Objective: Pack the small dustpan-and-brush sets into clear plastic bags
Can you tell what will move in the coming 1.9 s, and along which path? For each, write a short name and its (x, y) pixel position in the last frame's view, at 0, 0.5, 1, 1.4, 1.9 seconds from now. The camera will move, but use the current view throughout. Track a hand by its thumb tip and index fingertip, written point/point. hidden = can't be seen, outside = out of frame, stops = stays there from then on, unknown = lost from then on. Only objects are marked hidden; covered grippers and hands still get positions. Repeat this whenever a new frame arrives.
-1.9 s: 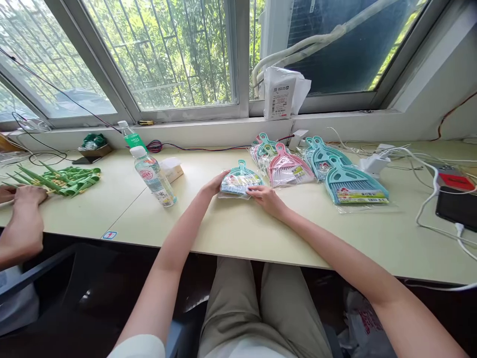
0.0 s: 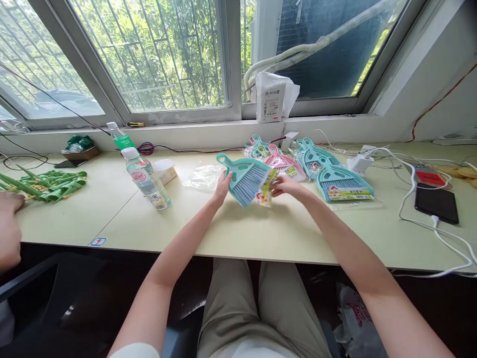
teal dustpan: (246, 176) (253, 192) (239, 191) (237, 193) (257, 199)
teal hand brush with blue bristles: (244, 179) (250, 191) (269, 194) (284, 196) (255, 199)
colorful paper label card: (266, 187) (288, 180) stops
left hand: (233, 171)/(235, 169) (242, 175)/(247, 177) (227, 174)/(231, 181) (227, 183)/(224, 184) (251, 184)/(253, 182)
right hand: (267, 186)/(268, 183) (261, 179)/(259, 178) unknown

